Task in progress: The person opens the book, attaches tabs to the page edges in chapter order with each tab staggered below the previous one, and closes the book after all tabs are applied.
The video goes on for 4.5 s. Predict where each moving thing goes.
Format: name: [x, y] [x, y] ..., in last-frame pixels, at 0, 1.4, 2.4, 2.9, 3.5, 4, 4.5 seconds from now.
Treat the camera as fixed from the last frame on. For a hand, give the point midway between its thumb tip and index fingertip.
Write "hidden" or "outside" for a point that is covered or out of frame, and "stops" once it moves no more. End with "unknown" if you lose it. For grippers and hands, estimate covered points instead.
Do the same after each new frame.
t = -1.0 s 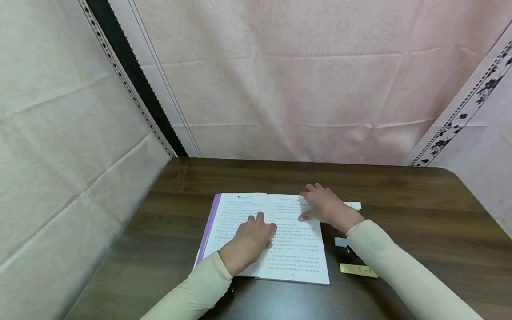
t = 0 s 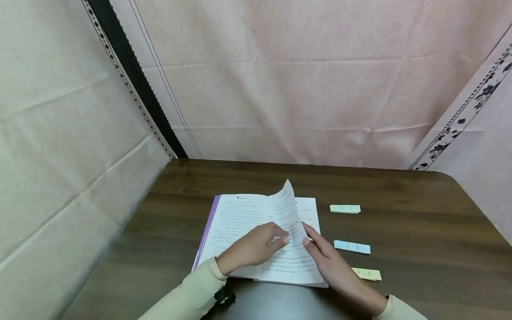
left hand: [287, 239] [226, 221] [262, 235] [272, 244] stops
right hand: [298, 228] [290, 268] [289, 269] [289, 269] [299, 222] [293, 212] [293, 206]

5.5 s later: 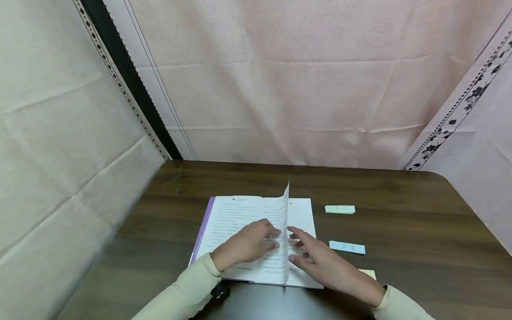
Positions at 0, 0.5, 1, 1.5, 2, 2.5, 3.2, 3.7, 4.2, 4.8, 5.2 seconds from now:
green sticky tab pad: [340, 209] [340, 209] [340, 209] [340, 209] [340, 209] [340, 209] [340, 209] [338, 208] [337, 208] [318, 215] [292, 243]
left hand: [278, 240] [269, 226] [231, 216] [216, 235] [246, 236] [264, 242] [270, 238] stops
right hand: [285, 242] [282, 252] [286, 266] [285, 265] [284, 265] [285, 265] [296, 243] [332, 210] [333, 213] [315, 220] [291, 245]

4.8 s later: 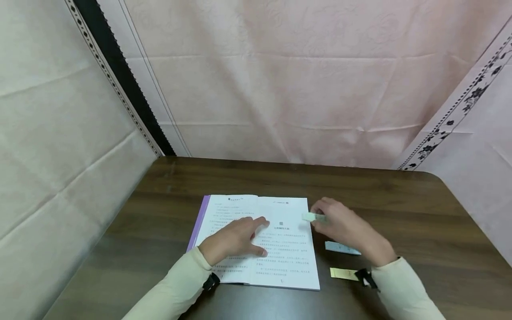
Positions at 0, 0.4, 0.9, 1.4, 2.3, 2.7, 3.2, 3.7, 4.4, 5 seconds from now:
green sticky tab pad: [316, 217] [289, 245] [285, 242] [281, 241] [288, 246] stops
single green sticky tab: hidden hidden hidden [288, 241] [313, 227] [311, 221] [312, 217] [311, 218] [318, 219] [318, 220]
left hand: [266, 238] [266, 239] [273, 238] [276, 246] [277, 250] stops
right hand: [312, 221] [287, 247] [285, 244] [279, 246] [303, 231] [307, 220] [305, 220] [307, 222] [306, 219] [295, 240]

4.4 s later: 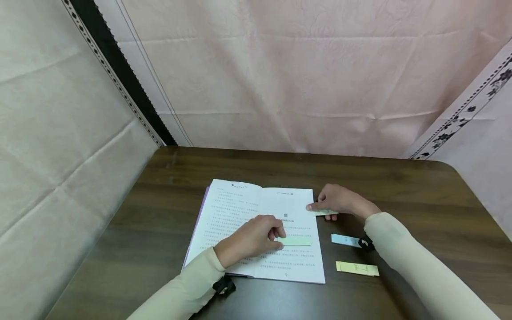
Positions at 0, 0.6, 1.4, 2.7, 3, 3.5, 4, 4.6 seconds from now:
green sticky tab pad: [294, 241] [293, 242] [294, 246] [349, 207] [356, 205] [360, 205] [362, 206] [365, 208]
left hand: [282, 244] [282, 245] [271, 243] stops
right hand: [312, 212] [301, 235] [293, 249] [346, 208] [352, 205] [356, 204] [318, 198] [300, 203]

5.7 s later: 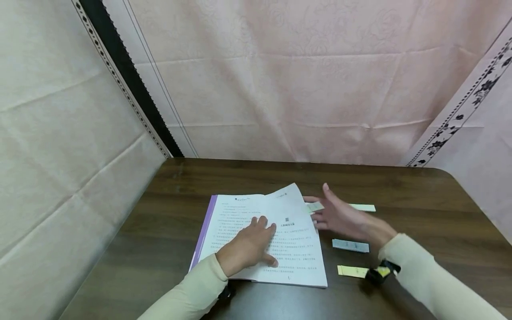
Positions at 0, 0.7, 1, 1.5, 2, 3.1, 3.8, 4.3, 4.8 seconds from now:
single green sticky tab: [314, 207] [288, 184] [243, 180] [202, 203] [205, 211] stops
left hand: [275, 246] [282, 221] [250, 217] [214, 233] [213, 238] [259, 236] stops
right hand: [308, 193] [282, 233] [270, 250] [255, 260] [261, 256] [264, 252] [270, 247] [295, 230] [298, 206]

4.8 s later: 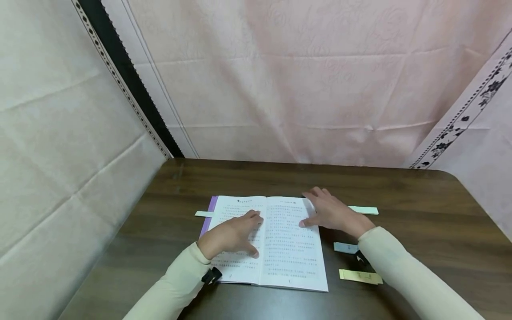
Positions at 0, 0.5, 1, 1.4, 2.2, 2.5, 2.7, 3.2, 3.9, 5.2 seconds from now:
left hand: [260, 238] [260, 238] [261, 236] [268, 223] [225, 219] [219, 229] [213, 231] [252, 237] [257, 236] [262, 241]
right hand: [299, 208] [295, 212] [301, 190] [283, 222] [254, 254] [253, 259] [254, 258] [258, 253] [281, 233] [296, 214]

